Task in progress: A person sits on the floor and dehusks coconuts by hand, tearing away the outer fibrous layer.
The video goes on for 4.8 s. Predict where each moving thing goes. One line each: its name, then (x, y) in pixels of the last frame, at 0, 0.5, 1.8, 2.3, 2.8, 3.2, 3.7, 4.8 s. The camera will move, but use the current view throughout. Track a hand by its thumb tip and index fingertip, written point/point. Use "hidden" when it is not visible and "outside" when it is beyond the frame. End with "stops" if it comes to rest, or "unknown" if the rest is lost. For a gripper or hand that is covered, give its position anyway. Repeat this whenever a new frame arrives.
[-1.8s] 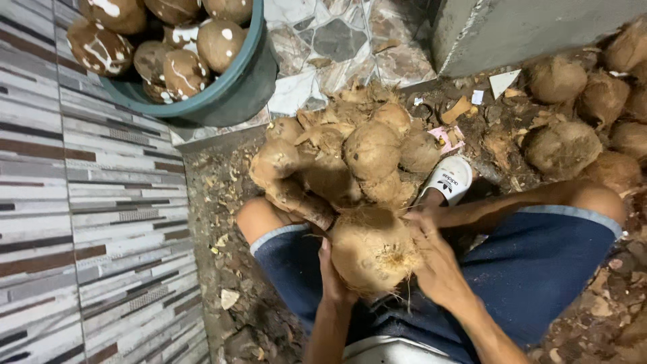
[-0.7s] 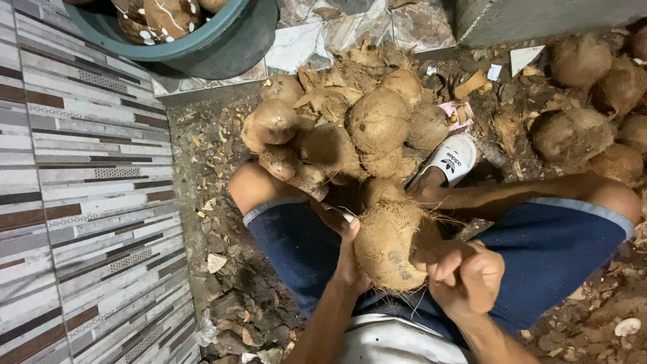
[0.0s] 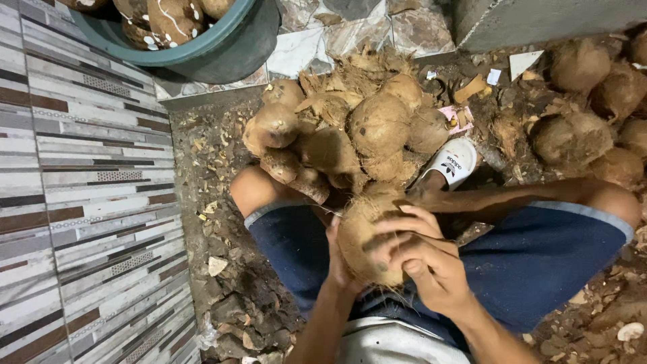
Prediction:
brown fibrous coconut: (376, 239) (390, 246) (376, 232) (363, 161) (335, 152) (338, 158) (349, 155) (349, 165)
left hand: (335, 222)/(392, 215) (344, 231)/(385, 214) (339, 226)/(362, 203) (367, 158)/(327, 130) (343, 134)/(324, 130) (335, 118)/(320, 130) (330, 111)/(324, 127) (333, 128)/(323, 131)
right hand: (411, 271)/(387, 267) (458, 271)/(441, 291) (431, 234)/(398, 209) (387, 153)/(393, 171) (348, 128)/(363, 154) (350, 141)/(362, 168) (367, 77)/(370, 61) (332, 118)/(334, 90)

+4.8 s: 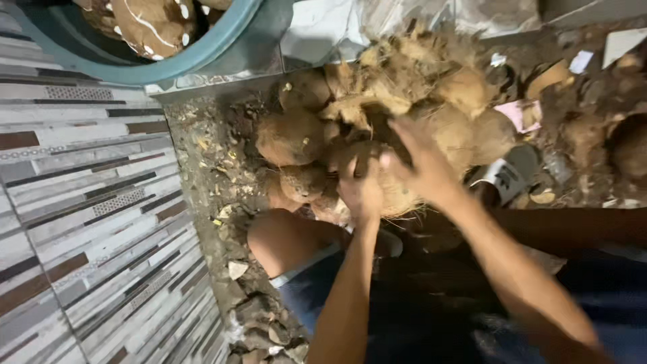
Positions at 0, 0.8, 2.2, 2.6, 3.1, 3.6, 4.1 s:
brown fibrous coconut: (386, 182) (395, 208) (399, 227) (420, 218) (420, 218) hidden hidden
left hand: (378, 160)/(362, 158) (383, 211)/(374, 213) (408, 202)/(395, 200) (423, 196)/(416, 181) (496, 140)/(478, 119) (519, 129)/(488, 103) (503, 158)/(499, 124)
right hand: (383, 162)/(386, 121) (399, 267)/(413, 206) (408, 237)/(404, 218) (452, 232)/(445, 209) (561, 146)/(564, 104) (643, 93)/outside outside

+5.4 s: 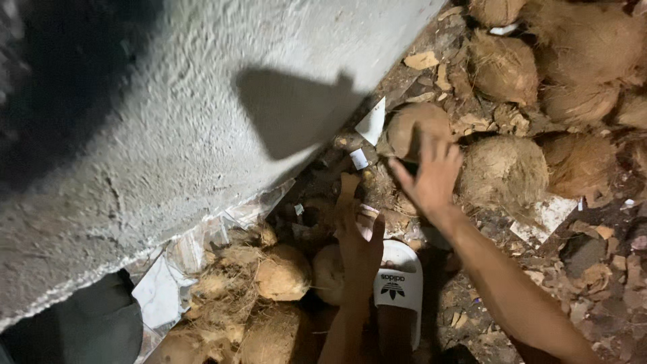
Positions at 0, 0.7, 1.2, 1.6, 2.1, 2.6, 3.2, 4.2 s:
brown fibrous coconut: (418, 131) (414, 151) (388, 204) (375, 220) (342, 316) outside outside outside
left hand: (382, 225)/(353, 207) (391, 220)/(363, 195) (382, 216)/(373, 214) (382, 234)/(346, 207) outside unknown
right hand: (391, 162)/(423, 129) (407, 166)/(433, 121) (378, 231)/(423, 188) (373, 263)/(414, 207) outside/(405, 267) outside outside outside

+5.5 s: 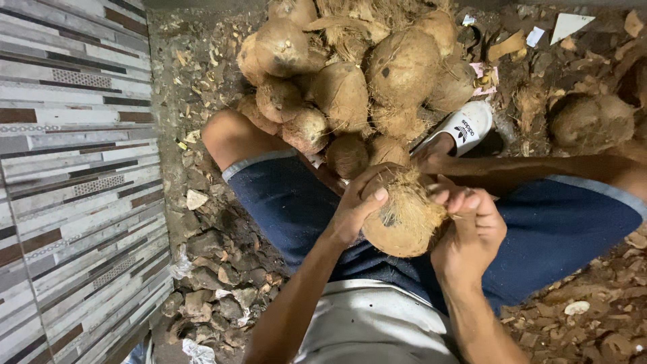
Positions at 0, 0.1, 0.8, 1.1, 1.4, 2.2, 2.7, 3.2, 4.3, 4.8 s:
brown fibrous coconut: (402, 212) (403, 212) (416, 193) (415, 192) (411, 194) (410, 202) (420, 199) (407, 196) (398, 192) (382, 174)
tuft of coconut husk fibers: hidden hidden hidden hidden hidden hidden hidden (448, 191) (494, 157) (610, 166)
left hand: (389, 196)/(395, 170) (393, 200)/(398, 167) (424, 203)/(404, 152) (424, 194)/(401, 146) (414, 183)/(399, 155) (430, 191)/(416, 158) (426, 174)/(431, 154) (411, 145)/(390, 142) (385, 148)/(393, 153) (326, 158)/(370, 145)
right hand: (474, 199)/(450, 217) (482, 210)/(457, 223) (453, 218)/(428, 230) (484, 227)/(455, 241) (467, 222)/(453, 225) (449, 236)/(428, 240) (468, 241)/(467, 252) (457, 218)/(427, 238) (496, 176)/(470, 213) (603, 193)/(595, 215)

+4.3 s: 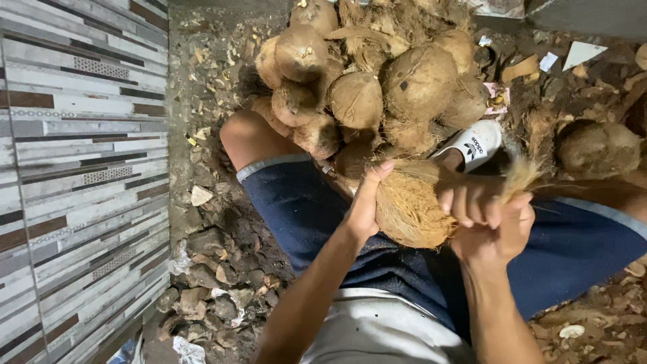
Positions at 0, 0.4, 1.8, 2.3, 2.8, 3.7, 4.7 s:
brown fibrous coconut: (416, 204) (397, 185) (371, 117) hidden hidden (454, 202) (435, 207)
tuft of coconut husk fibers: (519, 179) (634, 197) outside outside outside hidden hidden
left hand: (404, 160)/(408, 166) (344, 165)/(387, 156) (331, 133)/(358, 129) unknown
right hand: (520, 198)/(489, 231) (625, 222)/(615, 243) (446, 6)/outside (377, 27)/outside (399, 55)/(416, 35) (474, 258)/(500, 180) (511, 250)/(482, 224)

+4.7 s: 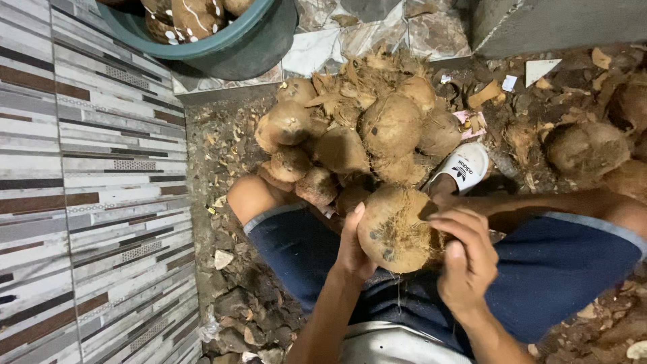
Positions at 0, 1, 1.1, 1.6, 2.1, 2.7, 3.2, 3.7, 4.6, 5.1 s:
brown fibrous coconut: (399, 229) (401, 232) (399, 231) (397, 241) (394, 243) (395, 246) (393, 246) (393, 247) (388, 254) (390, 255)
left hand: (361, 211)/(395, 204) (363, 218)/(399, 199) (364, 218)/(396, 201) (371, 220)/(397, 217) (378, 220)/(394, 220) (383, 209)/(399, 218) (378, 224)/(397, 217) (380, 225)/(399, 218) (377, 226)/(397, 230) (377, 225)/(396, 231)
right hand: (453, 251)/(434, 235) (451, 254)/(425, 257) (446, 250)/(424, 257) (424, 262)/(406, 261) (407, 270)/(420, 267) (416, 262)/(403, 275) (412, 265)/(406, 273) (399, 263)/(416, 274) (394, 272)/(387, 274) (394, 283)/(379, 268)

